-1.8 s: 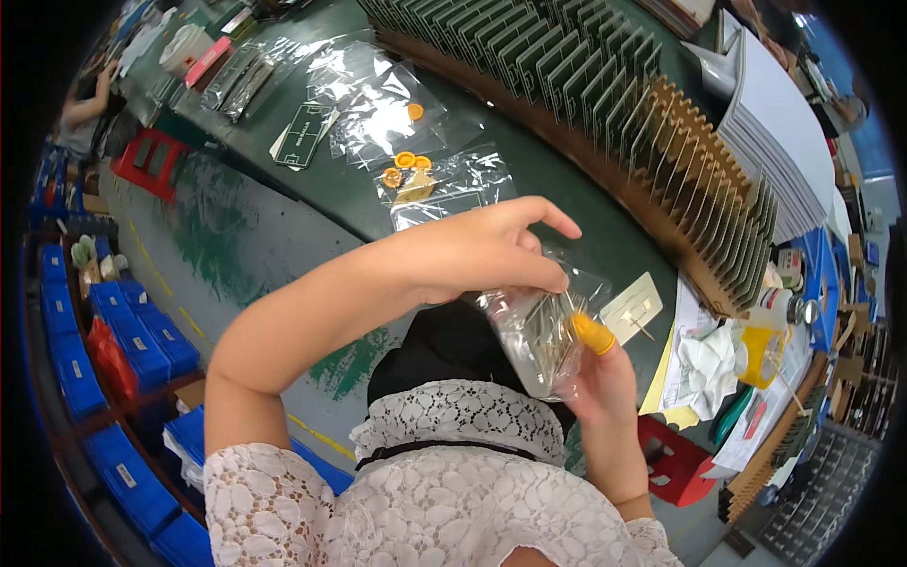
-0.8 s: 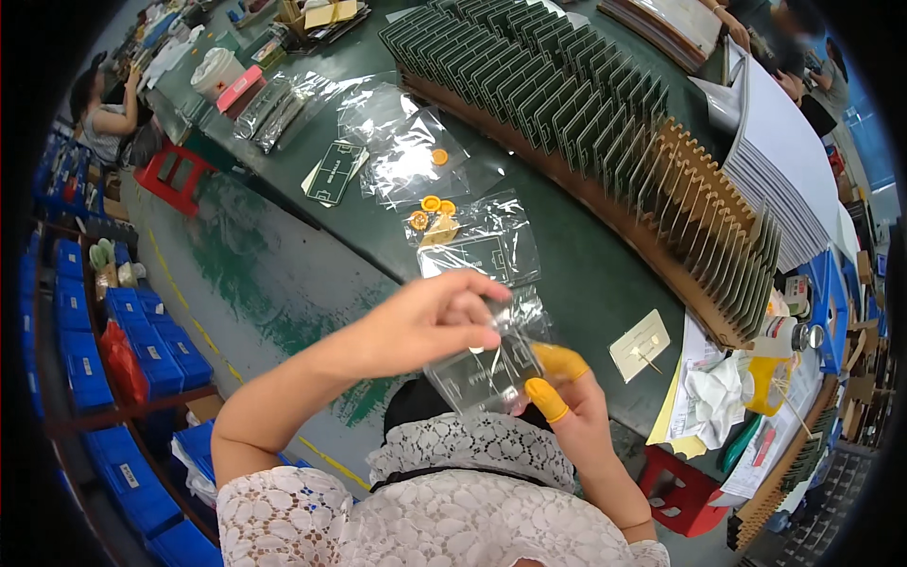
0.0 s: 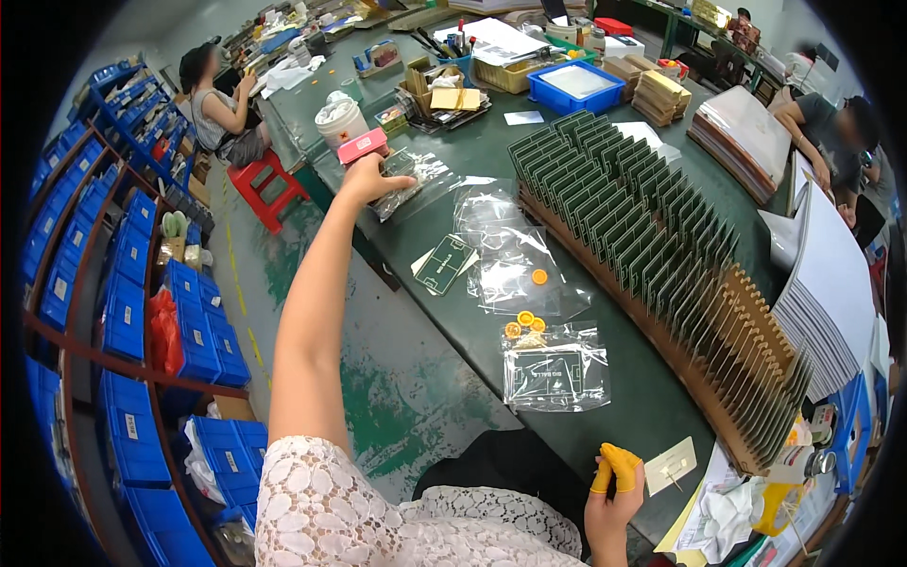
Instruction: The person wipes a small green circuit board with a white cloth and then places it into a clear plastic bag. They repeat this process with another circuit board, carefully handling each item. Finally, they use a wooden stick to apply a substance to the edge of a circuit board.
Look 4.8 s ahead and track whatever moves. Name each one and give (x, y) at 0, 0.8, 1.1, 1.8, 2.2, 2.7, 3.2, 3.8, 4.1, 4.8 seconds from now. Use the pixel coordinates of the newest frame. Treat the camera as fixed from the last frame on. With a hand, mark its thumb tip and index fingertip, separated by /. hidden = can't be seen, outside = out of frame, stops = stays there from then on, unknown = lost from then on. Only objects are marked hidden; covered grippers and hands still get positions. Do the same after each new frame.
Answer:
stack of green boards in clear sleeves: (395, 173) (511, 299) (588, 468) (594, 467) (595, 457) (593, 472) (600, 483) (608, 470) (602, 471) (637, 474)
left hand: (413, 184)/(383, 161) (527, 340)/(513, 259) (586, 495)/(619, 427) (582, 490)/(614, 434) (589, 502)/(608, 439) (592, 503)/(600, 464) (593, 479)/(603, 461) (579, 479)/(599, 443) (573, 480)/(595, 448) outside
right hand: (603, 465)/(605, 450) (601, 464)/(603, 451) (624, 479)/(636, 465) (608, 490)/(624, 470) (618, 490)/(643, 462) (554, 540)/(627, 452) (561, 524)/(646, 439) (585, 545)/(667, 426) (639, 464)/(630, 436) (640, 460)/(604, 449)

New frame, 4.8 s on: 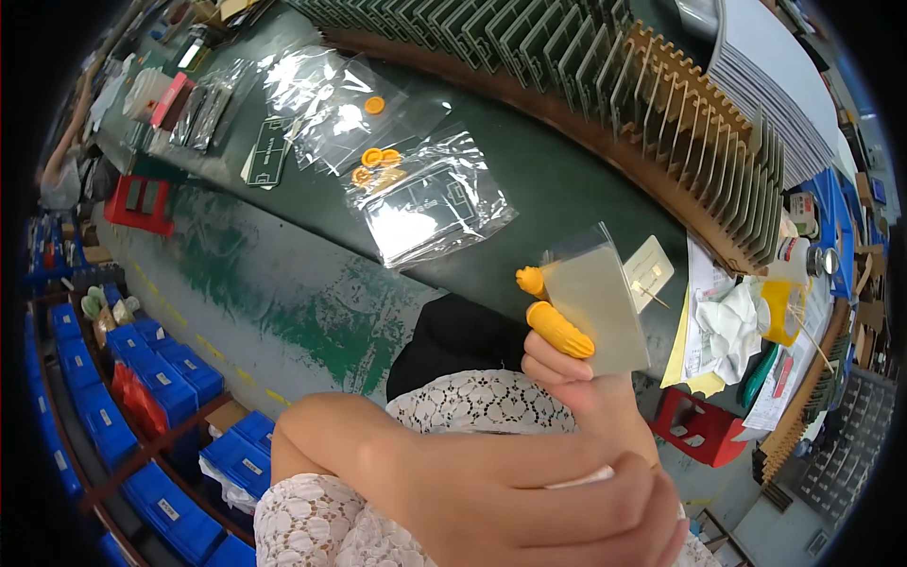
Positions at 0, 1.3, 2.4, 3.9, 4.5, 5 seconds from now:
stack of green boards in clear sleeves: (597, 305) (273, 20) stops
stack of green boards in clear sleeves: (190, 112) (190, 112) (191, 107) (199, 115) (197, 108) (154, 120)
left hand: (672, 486)/(696, 499) (262, 31)/(243, 36) (208, 124)/(189, 110) (215, 115)/(194, 122) (216, 113)/(190, 106) (162, 109)/(167, 108)
right hand: (591, 286)/(530, 286) (560, 302)/(558, 280) (558, 306)/(547, 283) (551, 309)/(540, 285) (556, 303)/(544, 282) (556, 311)/(544, 284)

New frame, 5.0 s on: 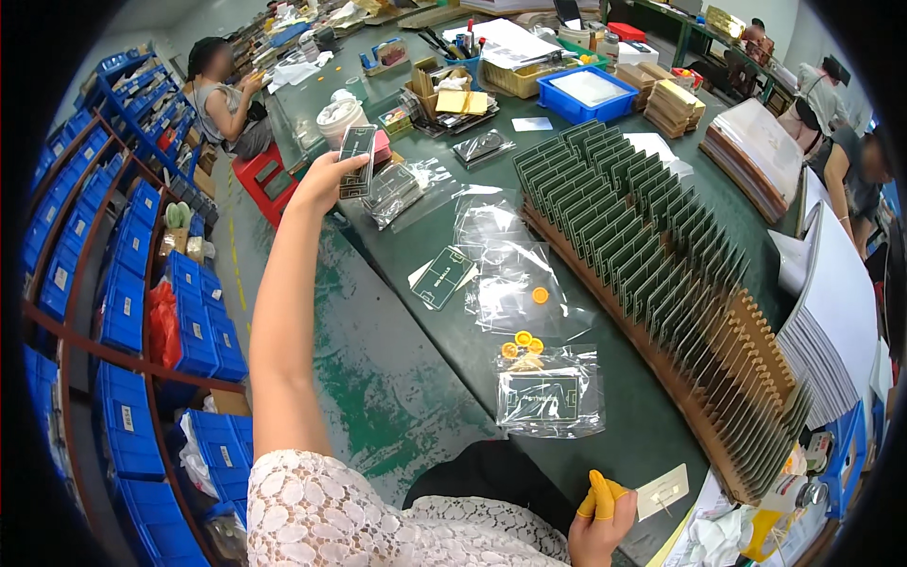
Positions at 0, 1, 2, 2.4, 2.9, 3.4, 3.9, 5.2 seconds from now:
stack of green boards in clear sleeves: (357, 160) (600, 484) (582, 482) (591, 480) (588, 484) (598, 456) (605, 451) (605, 451)
pile of clear bags with green boards: (548, 394) (548, 394) (548, 394) (548, 394) (548, 394) (548, 394) (562, 389) (536, 323)
left hand: (367, 155)/(369, 156) (590, 504)/(612, 470) (579, 509)/(617, 457) (594, 512)/(612, 459) (593, 503)/(610, 460) (584, 481)/(612, 429) (543, 416)/(582, 361) (568, 477)/(581, 458)
right hand: (594, 494)/(597, 474) (568, 527)/(623, 486) (564, 522)/(613, 479) (568, 526)/(620, 479) (559, 533)/(616, 480) (600, 507)/(644, 474) (599, 503)/(633, 472) (602, 490)/(619, 464)

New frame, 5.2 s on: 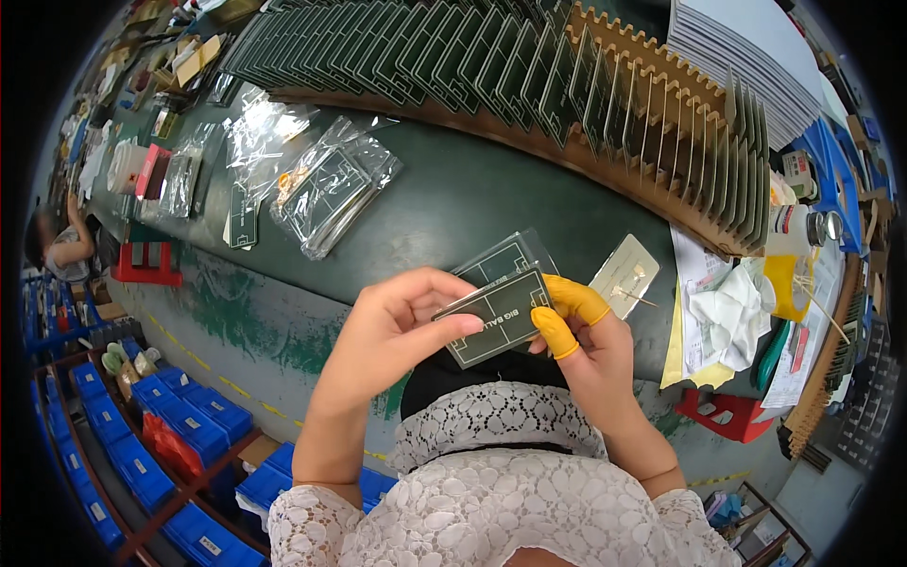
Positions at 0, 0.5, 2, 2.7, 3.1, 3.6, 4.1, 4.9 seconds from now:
green board with cream back: (496, 316) (520, 290) (510, 323) (500, 345) (507, 413) (528, 396) (537, 393) (541, 372)
clear plastic sleeve: (492, 318) (438, 305) (418, 250) stops
left hand: (471, 332)/(476, 299) (424, 297)/(427, 255) (515, 376)/(493, 255) (422, 308)/(511, 260) (530, 366)/(550, 347) (532, 423)/(539, 332) (528, 469)/(556, 334) (541, 450)/(554, 315)
right hand: (536, 321)/(540, 279) (569, 302)/(555, 287) (563, 344)/(546, 310) (536, 387)/(532, 360) (548, 388)/(548, 361) (660, 327)/(669, 315) (661, 321)/(662, 317) (659, 330)/(672, 318)

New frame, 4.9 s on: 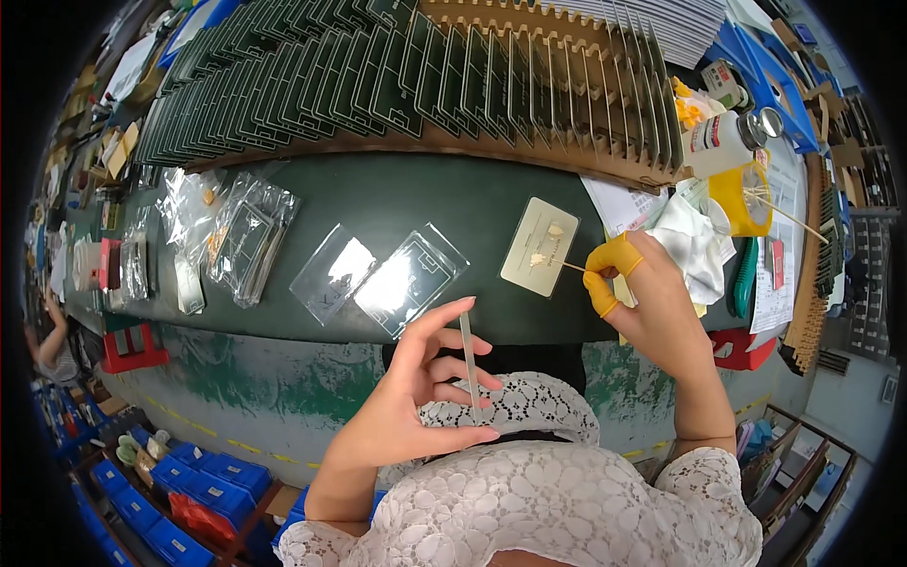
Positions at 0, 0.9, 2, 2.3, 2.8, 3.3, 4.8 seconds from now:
green board with cream back: (469, 361) (472, 360) (467, 325) stops
thin wooden stick: (570, 265) (557, 268) (519, 385) (517, 382) (512, 384) (510, 383) (508, 378)
left hand: (494, 439)/(467, 302) (498, 429)/(470, 293) (493, 394)/(451, 255) (492, 390)/(454, 255) (494, 395)/(459, 260) stops
right hand: (597, 287)/(606, 271) (584, 288)/(590, 269) (547, 387)/(555, 366) (546, 383)/(553, 363) (542, 385)/(549, 364) stops

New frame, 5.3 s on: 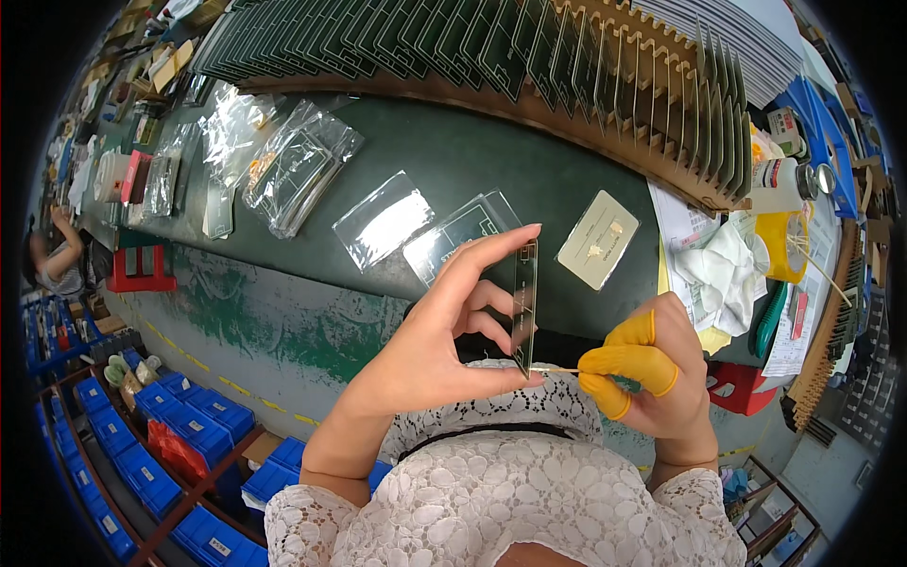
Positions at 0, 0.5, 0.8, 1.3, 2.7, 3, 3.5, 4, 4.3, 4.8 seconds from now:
thin wooden stick: (557, 370) (558, 360) (563, 349) (611, 265) (564, 361) stops
right hand: (579, 376)/(596, 355) (582, 370)/(599, 348) (591, 356)/(609, 337) (630, 287)/(642, 273) (588, 369)/(603, 347) stops

